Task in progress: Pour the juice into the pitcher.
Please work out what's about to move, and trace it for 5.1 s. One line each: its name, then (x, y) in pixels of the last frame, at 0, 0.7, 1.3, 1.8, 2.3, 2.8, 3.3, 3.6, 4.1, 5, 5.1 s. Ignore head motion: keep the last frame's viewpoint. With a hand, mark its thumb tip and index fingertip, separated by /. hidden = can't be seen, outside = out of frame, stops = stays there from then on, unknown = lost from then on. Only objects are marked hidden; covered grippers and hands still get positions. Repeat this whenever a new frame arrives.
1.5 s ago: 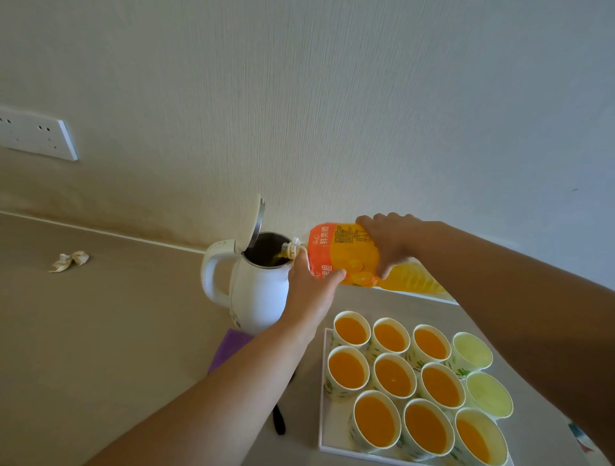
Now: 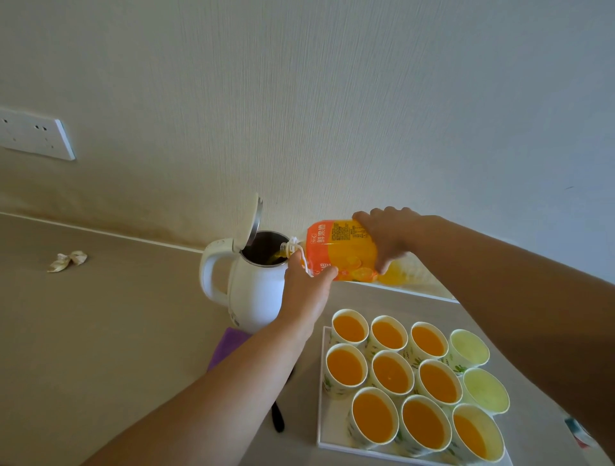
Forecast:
large orange juice bottle: (365, 253) (366, 252) (364, 249) (363, 247) (362, 246) (365, 250) (369, 255) (350, 253) (242, 330) (109, 423) (118, 407)
white bottle cap: hidden hidden hidden hidden hidden hidden hidden hidden (215, 445) (213, 404) (212, 390)
left hand: (333, 262)/(315, 246) (333, 260)/(314, 247) (332, 261)/(313, 248) (332, 262)/(312, 248) (339, 261)/(313, 247) (335, 262)/(317, 251) (331, 267)/(323, 249) (315, 251)/(272, 215) (254, 330)/(217, 281) (120, 430)/(122, 350) (123, 421)/(124, 334)
right hand: (375, 276)/(353, 219) (376, 275)/(353, 218) (376, 272)/(351, 216) (376, 270)/(350, 214) (376, 269)/(350, 211) (373, 274)/(351, 215) (369, 278)/(358, 218) (355, 271)/(342, 217) (259, 355)/(228, 304) (205, 414)/(204, 400) (203, 385)/(201, 366)

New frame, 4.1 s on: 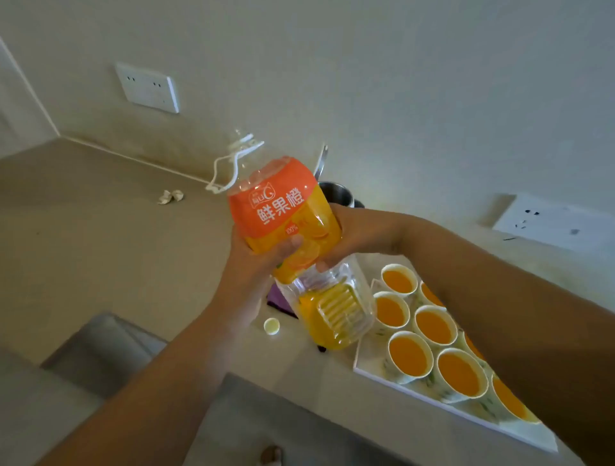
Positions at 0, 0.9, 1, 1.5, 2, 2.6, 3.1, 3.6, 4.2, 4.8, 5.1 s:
large orange juice bottle: (301, 245) (208, 296) (214, 287) (239, 254) (251, 245) (260, 234) (267, 234) (266, 231) (267, 229) (237, 239) (242, 240)
white bottle cap: (272, 327) (270, 317) (271, 303) (279, 179) (290, 166) (294, 142) (307, 143) (305, 142) (303, 140) (258, 145) (277, 159)
left hand: (310, 235)/(284, 204) (209, 297)/(211, 251) (212, 290)/(213, 240) (246, 274)/(242, 211) (254, 260)/(258, 198) (268, 247)/(265, 183) (277, 246)/(271, 180) (276, 243)/(269, 177) (277, 242)/(270, 179) (214, 248)/(256, 215) (239, 251)/(261, 198)
right hand: (312, 268)/(291, 227) (264, 323)/(264, 314) (265, 298)/(264, 284) (288, 200)/(276, 163) (300, 182)/(283, 160) (294, 142)/(294, 131) (292, 126)/(315, 142) (299, 154)/(298, 140) (301, 141)/(308, 141) (255, 152)/(252, 138) (269, 159)/(287, 163)

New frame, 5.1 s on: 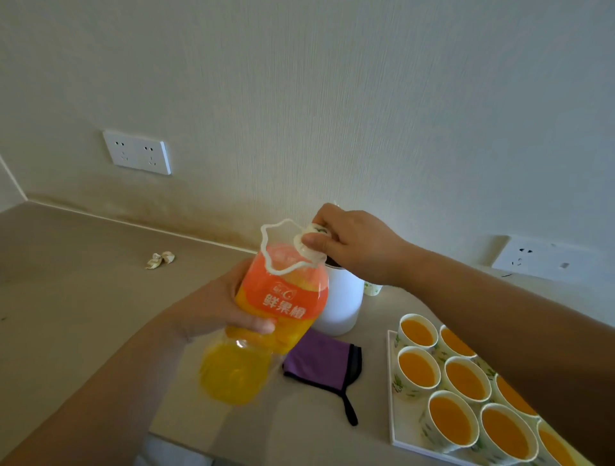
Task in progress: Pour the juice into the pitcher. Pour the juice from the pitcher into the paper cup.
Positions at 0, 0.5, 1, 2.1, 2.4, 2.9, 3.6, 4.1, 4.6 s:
large orange juice bottle: (270, 317) (272, 331) (272, 320) (254, 226) (277, 230) (283, 228) stops
white electric kettle: (340, 291) (340, 291) (340, 291) (340, 291) (340, 291) (340, 291) (329, 291) (326, 286) (324, 274)
white bottle cap: (316, 238) (319, 258) (318, 245) (259, 165) (275, 178) (285, 176) stops
left hand: (277, 336)/(286, 269) (254, 362)/(296, 308) (272, 343)/(281, 273) (273, 233)/(230, 197) (296, 234)/(262, 209) (296, 236)/(265, 215) (298, 259)/(293, 259) (299, 262)/(290, 261) (289, 290)/(291, 283)
right hand: (302, 235)/(316, 235) (294, 239)/(317, 243) (292, 238)/(330, 250) (264, 195)/(273, 179) (289, 198)/(287, 191) (296, 204)/(291, 191) (335, 254)/(345, 231) (329, 257)/(342, 245) (285, 281)/(295, 284)

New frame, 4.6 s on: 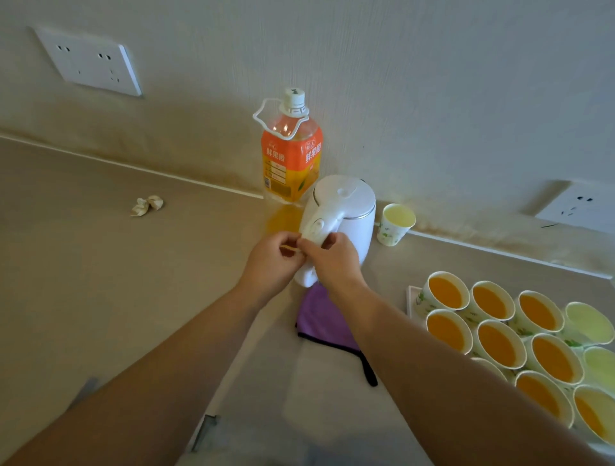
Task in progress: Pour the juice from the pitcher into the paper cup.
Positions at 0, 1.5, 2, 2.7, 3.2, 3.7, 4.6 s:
white electric kettle: (338, 224) (379, 221) (515, 249) outside outside outside outside
left hand: (304, 250)/(306, 242) (379, 213)/(367, 171) (606, 293)/(563, 225) outside outside outside outside
right hand: (298, 239)/(310, 241) (460, 215)/(474, 218) outside outside outside outside outside

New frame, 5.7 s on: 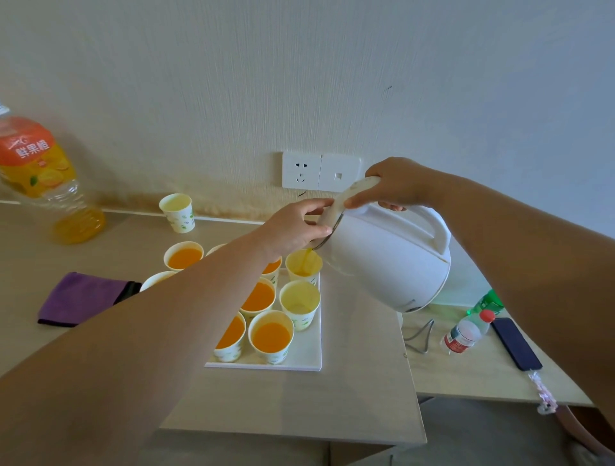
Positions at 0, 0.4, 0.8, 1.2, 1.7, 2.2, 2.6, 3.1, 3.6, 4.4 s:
white electric kettle: (384, 249) (386, 247) (390, 250) (391, 246) (396, 242) stops
left hand: (331, 228)/(336, 200) (330, 225)/(336, 197) (331, 226)/(336, 199) (330, 222)/(335, 196) (333, 219)/(338, 191) (331, 214)/(336, 185) (332, 211)/(338, 183) stops
right hand: (345, 203)/(373, 200) (344, 200)/(371, 196) (342, 202)/(371, 196) (341, 198)/(371, 192) (344, 193)/(374, 187) (344, 189)/(374, 181) (343, 185)/(373, 180) (341, 182)/(372, 180) stops

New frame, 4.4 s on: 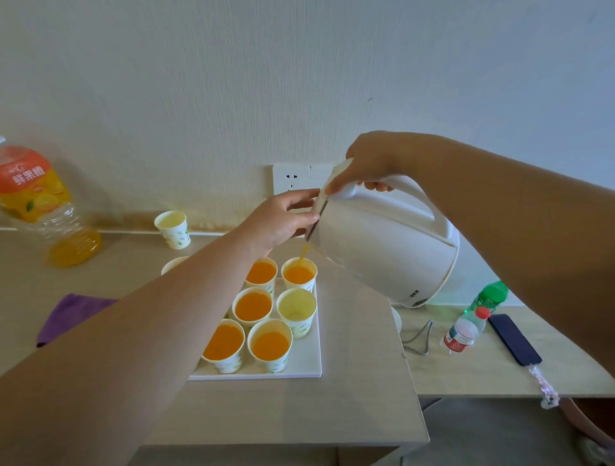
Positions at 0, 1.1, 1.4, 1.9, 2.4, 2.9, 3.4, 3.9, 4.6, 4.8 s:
white electric kettle: (385, 239) (379, 258) (385, 277) (384, 297) (384, 298) (385, 292) (391, 289) (395, 288) (396, 283) (394, 282)
left hand: (318, 216)/(322, 192) (329, 238)/(325, 203) (328, 257)/(323, 221) (318, 280)/(312, 241) (313, 287)/(310, 248) (314, 279)/(311, 242) (317, 275)/(313, 237) (318, 275)/(315, 236) (319, 271)/(317, 232) (317, 270)/(315, 232)
right hand: (325, 189)/(356, 185) (341, 209)/(367, 208) (336, 224)/(363, 220) (319, 247)/(353, 238) (313, 253)/(347, 241) (312, 246)/(347, 232) (315, 242)/(351, 231) (315, 242)/(351, 230) (314, 236)/(352, 224) (313, 236)/(350, 223)

